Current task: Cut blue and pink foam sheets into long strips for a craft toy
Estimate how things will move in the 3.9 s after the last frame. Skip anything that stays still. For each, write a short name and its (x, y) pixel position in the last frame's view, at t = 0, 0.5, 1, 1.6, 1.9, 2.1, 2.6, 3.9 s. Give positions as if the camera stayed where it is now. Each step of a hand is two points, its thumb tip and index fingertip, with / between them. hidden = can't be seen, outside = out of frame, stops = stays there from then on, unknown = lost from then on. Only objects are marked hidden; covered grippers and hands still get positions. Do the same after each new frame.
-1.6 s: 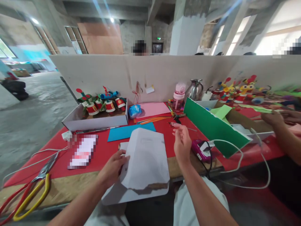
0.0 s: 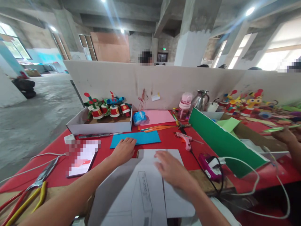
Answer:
small white cardboard piece: (132, 195) (132, 195) (132, 195) (129, 180) (128, 179) (114, 174) (119, 147) (135, 143)
blue foam sheet: (136, 139) (145, 142) (147, 158) (151, 154) (154, 142) (153, 141) (143, 163) (143, 173)
left hand: (130, 149)/(136, 145) (135, 149)/(139, 149) (144, 170)/(147, 160) (114, 215)/(134, 184) (114, 204)/(135, 184) (94, 188)/(122, 171) (109, 157)/(125, 145) (135, 154)/(139, 151)
right hand: (155, 167)/(151, 158) (133, 215)/(126, 180) (159, 157)/(157, 155) (148, 162)/(146, 152) (156, 152)/(151, 151) (157, 151)/(152, 150) (145, 175)/(138, 166) (145, 159)/(141, 149)

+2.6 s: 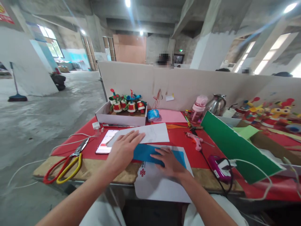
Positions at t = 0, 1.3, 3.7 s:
small white cardboard piece: (141, 134) (149, 136) (153, 141)
left hand: (131, 142)/(143, 135) (148, 145)/(151, 144) (145, 150)/(150, 144)
right hand: (156, 164)/(150, 157) (157, 151)/(153, 142) (168, 138)/(164, 134)

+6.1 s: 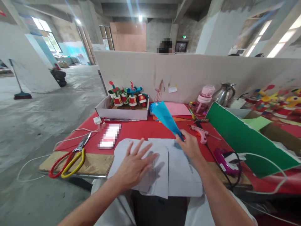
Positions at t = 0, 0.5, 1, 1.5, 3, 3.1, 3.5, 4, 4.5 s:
small white cardboard piece: (141, 167) (141, 166) (143, 165) (143, 165) (142, 172) (142, 172) (183, 117) (179, 103) (175, 88)
blue foam sheet: (166, 119) (161, 130) (164, 141) (163, 141) (152, 144) (151, 143) (132, 141) (152, 158) (156, 165)
left hand: (147, 164)/(156, 154) (159, 167)/(162, 152) (156, 159)/(157, 147) (149, 150)/(157, 144) (133, 145)/(137, 142) (130, 143)/(135, 141) (111, 140)/(114, 139) (131, 151)/(137, 145) (134, 156)/(143, 147)
right hand: (177, 134)/(177, 136) (171, 140)/(171, 143) (168, 150)/(168, 140) (167, 151)/(159, 148) (156, 158)/(152, 157) (158, 157)/(154, 156) (200, 124)/(197, 123) (188, 106)/(188, 107) (184, 106)/(184, 110)

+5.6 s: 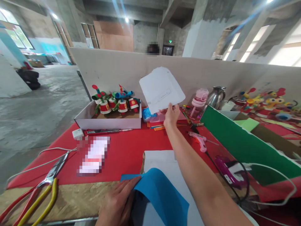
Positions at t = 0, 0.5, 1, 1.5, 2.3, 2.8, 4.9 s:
small white cardboard piece: (161, 90) (175, 99) (173, 116) (173, 116) (173, 116) (173, 116) hidden
white cardboard sheet with red logo and brown back: (167, 173) (167, 173) (167, 173) (153, 192) (157, 198) (157, 198) (176, 118)
blue foam sheet: (161, 193) (157, 186) (159, 162) (161, 133) (160, 164) (159, 166) (163, 164)
right hand: (171, 102)/(171, 105) (187, 107)/(185, 109) unknown

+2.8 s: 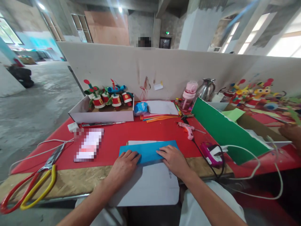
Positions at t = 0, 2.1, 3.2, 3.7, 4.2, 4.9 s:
white cardboard sheet with red logo and brown back: (146, 177) (165, 109) stops
blue foam sheet: (148, 153) (152, 150) (148, 145) (147, 148) stops
left hand: (137, 164)/(141, 158) (160, 106)/(158, 105) (143, 153)/(148, 149) (130, 156)/(136, 153) (124, 146)/(121, 151) (124, 146)/(123, 149)
right hand: (163, 157)/(155, 152) (163, 157)/(154, 151) (155, 151)/(149, 147) (164, 149)/(160, 151) (167, 144)/(169, 147) (169, 145)/(170, 145)

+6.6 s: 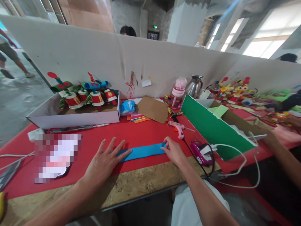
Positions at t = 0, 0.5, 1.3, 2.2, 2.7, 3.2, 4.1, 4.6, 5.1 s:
blue foam sheet: (142, 151) (141, 151) (138, 153) (132, 153) (133, 154) (135, 154) (135, 153) (136, 152) (137, 151)
left hand: (116, 160)/(131, 150) (116, 158)/(130, 150) (114, 154)/(129, 148) (112, 176)/(109, 153) (141, 181)/(140, 157) (128, 186)/(130, 160) (127, 158)/(132, 157) (128, 157)/(131, 158) (105, 159)/(111, 159)
right hand: (162, 148)/(163, 144) (158, 144)/(155, 139) (144, 161)/(142, 148) (144, 162)/(140, 148) (146, 163)/(144, 147) (141, 179)/(141, 157) (136, 160)/(135, 150) (141, 155)/(137, 150) (160, 149)/(157, 148)

